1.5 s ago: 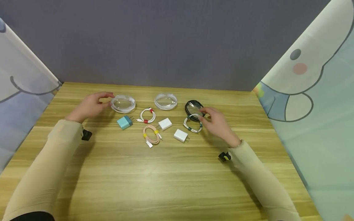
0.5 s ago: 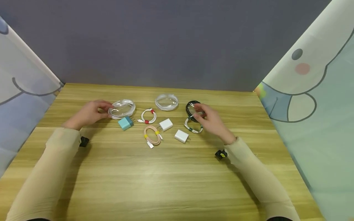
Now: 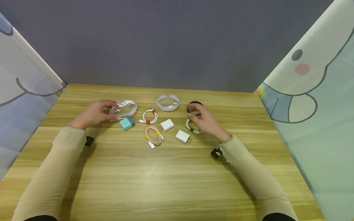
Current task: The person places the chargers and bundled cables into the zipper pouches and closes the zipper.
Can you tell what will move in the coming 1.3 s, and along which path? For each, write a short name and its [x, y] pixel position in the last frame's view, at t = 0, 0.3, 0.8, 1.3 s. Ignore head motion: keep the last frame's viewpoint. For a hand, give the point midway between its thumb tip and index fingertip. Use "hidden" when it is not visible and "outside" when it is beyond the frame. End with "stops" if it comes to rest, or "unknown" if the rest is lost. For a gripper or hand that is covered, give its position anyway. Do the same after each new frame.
right hand: [187, 110] [182, 111] [164, 112] [145, 113]

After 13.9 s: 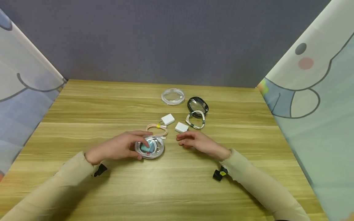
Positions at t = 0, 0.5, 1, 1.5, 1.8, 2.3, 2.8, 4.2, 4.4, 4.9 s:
clear zipper pouch with white trim: [150, 147] [168, 148] [169, 148] [169, 149] [170, 149] [171, 148] [171, 149] [173, 149] [172, 148] [174, 146]
teal charger: [148, 147] [165, 147] [167, 148] [167, 148] [168, 149] [170, 148] [170, 147] stops
coiled white cable with red ties: [148, 147] [165, 148] [168, 148] [168, 148] [168, 149] [170, 149] [171, 149] [172, 149] [172, 149] [174, 147]
left hand: [141, 157] [160, 157] [162, 157] [163, 156] [167, 153] [169, 158] [166, 159] [169, 156] [169, 156] [168, 149]
right hand: [178, 140] [176, 140] [177, 143] [179, 141] [179, 142] [180, 140] [182, 142] [189, 156] [189, 156] [187, 143]

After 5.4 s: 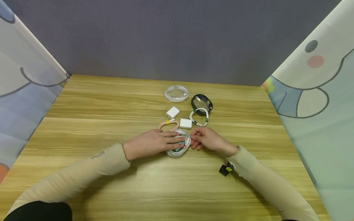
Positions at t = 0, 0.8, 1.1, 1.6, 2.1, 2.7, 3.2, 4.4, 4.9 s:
right hand: [191, 140] [193, 144] [193, 147] [193, 150] [193, 150] [193, 139] [195, 141] [201, 151] [201, 149]

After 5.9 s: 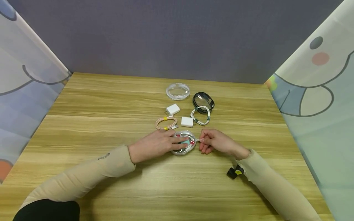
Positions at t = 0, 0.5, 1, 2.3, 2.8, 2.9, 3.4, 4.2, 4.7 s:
clear zipper pouch with white trim: [183, 142] [183, 142] [183, 142] [151, 137] [137, 124] [135, 122] [127, 115] [122, 109] [123, 112]
teal charger: [185, 143] [185, 141] [185, 141] [153, 135] [138, 122] [136, 120] [129, 113] [124, 108] hidden
coiled white cable with red ties: [185, 141] [185, 141] [185, 141] [154, 135] [138, 122] [137, 120] [129, 113] [124, 108] hidden
left hand: [179, 149] [179, 146] [180, 147] [145, 145] [130, 131] [127, 128] [121, 124] [118, 113] [138, 102]
right hand: [201, 144] [200, 149] [200, 150] [202, 135] [204, 129] [205, 128] [210, 127] [214, 123] [209, 116]

